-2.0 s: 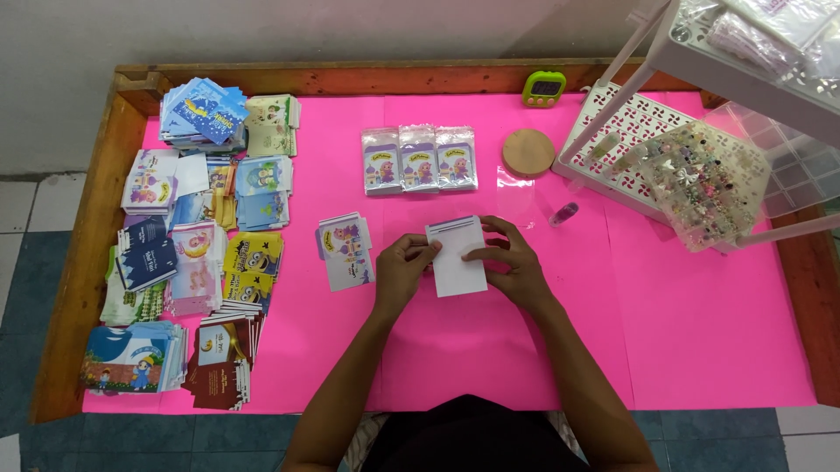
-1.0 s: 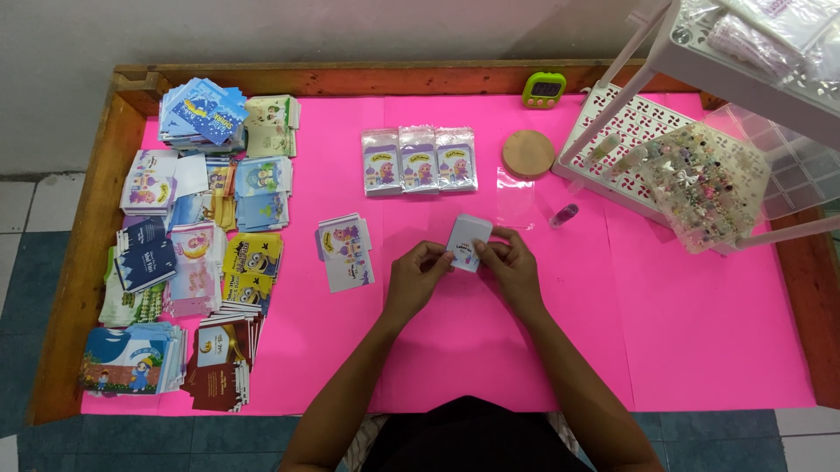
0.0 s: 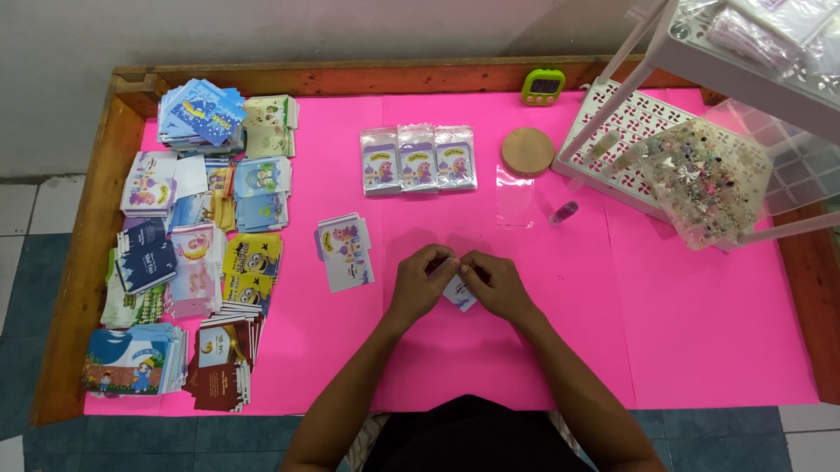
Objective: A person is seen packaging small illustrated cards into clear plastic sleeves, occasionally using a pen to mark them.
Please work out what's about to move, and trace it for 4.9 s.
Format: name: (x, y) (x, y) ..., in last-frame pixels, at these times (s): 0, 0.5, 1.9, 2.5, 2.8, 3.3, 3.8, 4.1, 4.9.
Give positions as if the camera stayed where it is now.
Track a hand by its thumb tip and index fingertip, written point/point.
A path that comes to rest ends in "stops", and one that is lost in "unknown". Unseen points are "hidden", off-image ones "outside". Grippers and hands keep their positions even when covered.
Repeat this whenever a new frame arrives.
stack of purple illustrated cards: (458, 285) (447, 283) (456, 288) (430, 260) (450, 268) (465, 239) stops
left hand: (457, 259)/(456, 264) (440, 256)/(442, 258) (460, 263)/(454, 265) (417, 235)/(420, 238) (444, 249)/(442, 247) (457, 258)/(454, 258) stops
right hand: (463, 266)/(457, 273) (466, 274)/(470, 287) (463, 270)/(460, 282) (471, 265)/(466, 276) (465, 266)/(463, 266) (463, 264)/(483, 231) (470, 261)/(492, 228) (493, 242)/(518, 219) (488, 245)/(512, 213)

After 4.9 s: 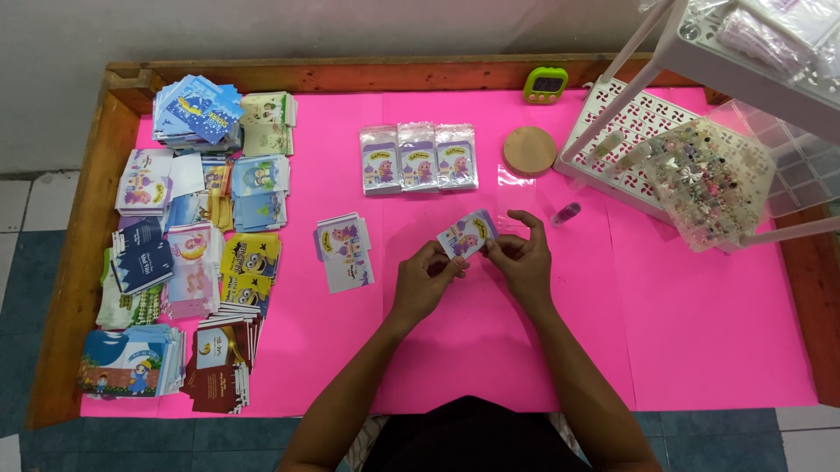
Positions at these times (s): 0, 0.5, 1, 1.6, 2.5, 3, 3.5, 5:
stack of purple illustrated cards: (466, 236) (454, 275) (462, 280) (480, 250) (454, 289) (440, 269) (466, 249) (451, 234)
left hand: (461, 257)/(458, 257) (451, 267)/(447, 265) (461, 268)/(459, 268) (458, 264)/(458, 271) (453, 262)/(449, 265) (429, 240)/(428, 241) (449, 253)/(448, 257) (438, 256)/(438, 248)
right hand: (489, 245)/(513, 213) (471, 261)/(476, 235) (463, 263)/(464, 256) (488, 241)/(488, 221) (463, 274)/(461, 286) (473, 258)/(469, 254) (470, 254)/(478, 239) (494, 242)/(505, 219)

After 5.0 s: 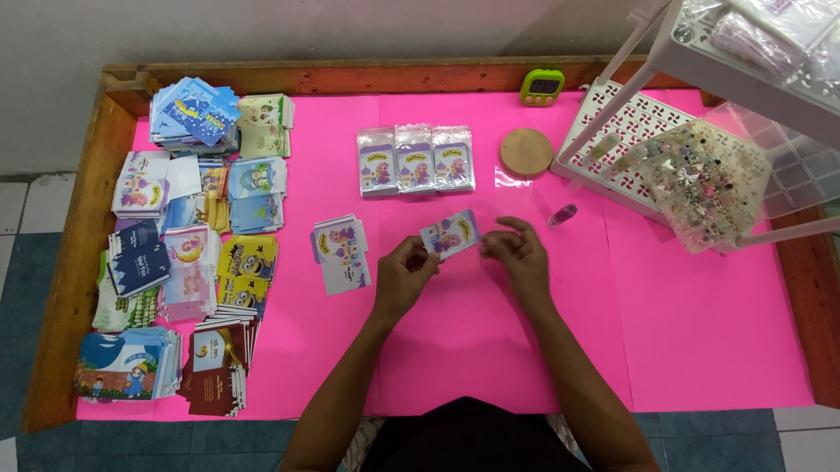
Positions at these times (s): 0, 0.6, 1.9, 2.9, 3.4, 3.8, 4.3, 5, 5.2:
stack of purple illustrated cards: (449, 235) (460, 283) (462, 281) (462, 281) (462, 281) (461, 276) (470, 266) stops
clear plastic sleeve: (513, 197) (513, 197) (513, 197) (458, 250) (443, 237) (412, 231) (423, 238) (437, 244) (430, 238)
left hand: (436, 257)/(436, 248) (444, 260)/(444, 263) (455, 259)/(448, 240) (450, 250)/(450, 241) (422, 237)/(420, 221) (390, 225)/(393, 215) (419, 235)/(411, 222) (438, 245)/(434, 231) (443, 249)/(435, 232)
right hand: (492, 242)/(503, 219) (462, 267)/(460, 260) (488, 242)/(493, 221) (469, 259)/(460, 252) (489, 252)/(477, 236) (448, 290)/(457, 253) (465, 271)/(467, 243) (468, 263)/(465, 247) (467, 266)/(472, 246)

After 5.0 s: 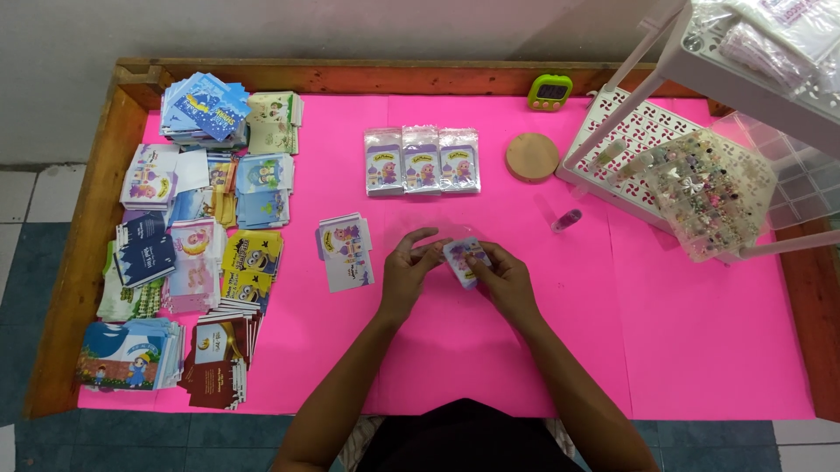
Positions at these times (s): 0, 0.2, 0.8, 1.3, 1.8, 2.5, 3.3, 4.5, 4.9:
stack of purple illustrated cards: (467, 262) (467, 266) (463, 269) (464, 268) (465, 249) (461, 247) (464, 245) (465, 250) (451, 231)
clear plastic sleeve: (440, 244) (433, 237) (435, 237) (439, 243) (431, 228) (437, 228) (455, 239) (468, 251) (452, 225)
left hand: (440, 244)/(436, 231) (445, 248)/(438, 231) (452, 257)/(439, 234) (454, 256)/(438, 231) (440, 248)/(427, 223) (451, 250)/(434, 228) (452, 254)/(443, 244) (438, 248)/(438, 240) (439, 251)/(432, 245)
right hand: (469, 263)/(467, 247) (469, 267)/(474, 247) (471, 265)/(469, 247) (470, 264)/(469, 246) (472, 259)/(472, 252) (474, 259)/(473, 246) (476, 257)/(481, 255) (471, 260)/(483, 254) (494, 241)/(478, 238)

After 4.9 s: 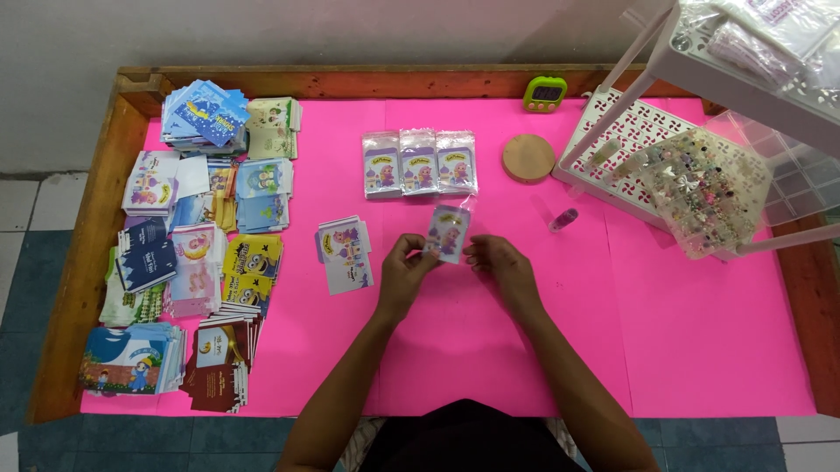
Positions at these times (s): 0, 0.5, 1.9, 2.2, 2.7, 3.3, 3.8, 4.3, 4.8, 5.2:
stack of purple illustrated cards: (448, 233) (446, 279) (466, 238) (470, 243) (462, 241) (456, 233) (461, 243) (446, 231) (472, 201) (453, 169)
clear plastic sleeve: (449, 228) (443, 274) (465, 231) (470, 235) (462, 235) (454, 226) (458, 235) (445, 226) (472, 194) (453, 164)
left hand: (436, 253)/(430, 248) (454, 262)/(449, 254) (449, 263)/(450, 260) (453, 265)/(449, 271) (448, 263)/(446, 271) (447, 258)/(445, 262) (451, 261)/(447, 259) (436, 252)/(436, 251) (442, 255)/(438, 242) (446, 260)/(445, 247)
right hand: (491, 243)/(475, 240) (459, 274)/(452, 277) (469, 257)/(473, 248) (458, 269)/(473, 247) (470, 267)/(485, 243) (459, 268)/(475, 235) (459, 271)/(472, 239) (486, 248)/(486, 233) (487, 224)/(496, 214) (471, 189)/(478, 180)

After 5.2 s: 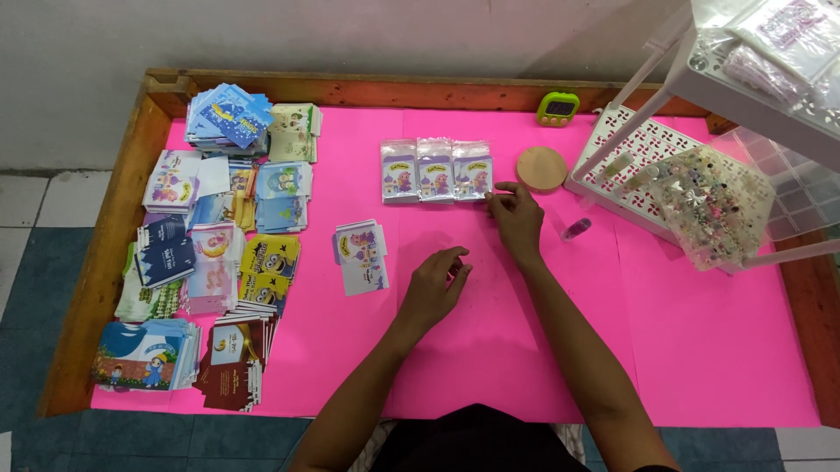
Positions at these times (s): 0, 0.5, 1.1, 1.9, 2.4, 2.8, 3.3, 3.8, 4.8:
left hand: (467, 264)/(466, 252) (467, 263)/(467, 252) (468, 263)/(469, 251) (470, 263)/(471, 254) (470, 263)/(471, 254) (471, 264)/(472, 255) (545, 227)/(551, 219) (747, 151)/(746, 90) (748, 112)/(770, 75)
right hand: (490, 197)/(496, 188) (464, 201)/(469, 181) (465, 200)/(463, 187) (474, 198)/(494, 172) (471, 209)/(500, 174) (482, 239)/(501, 209) (556, 230)/(553, 216) (744, 150)/(805, 121) (756, 135)/(804, 96)

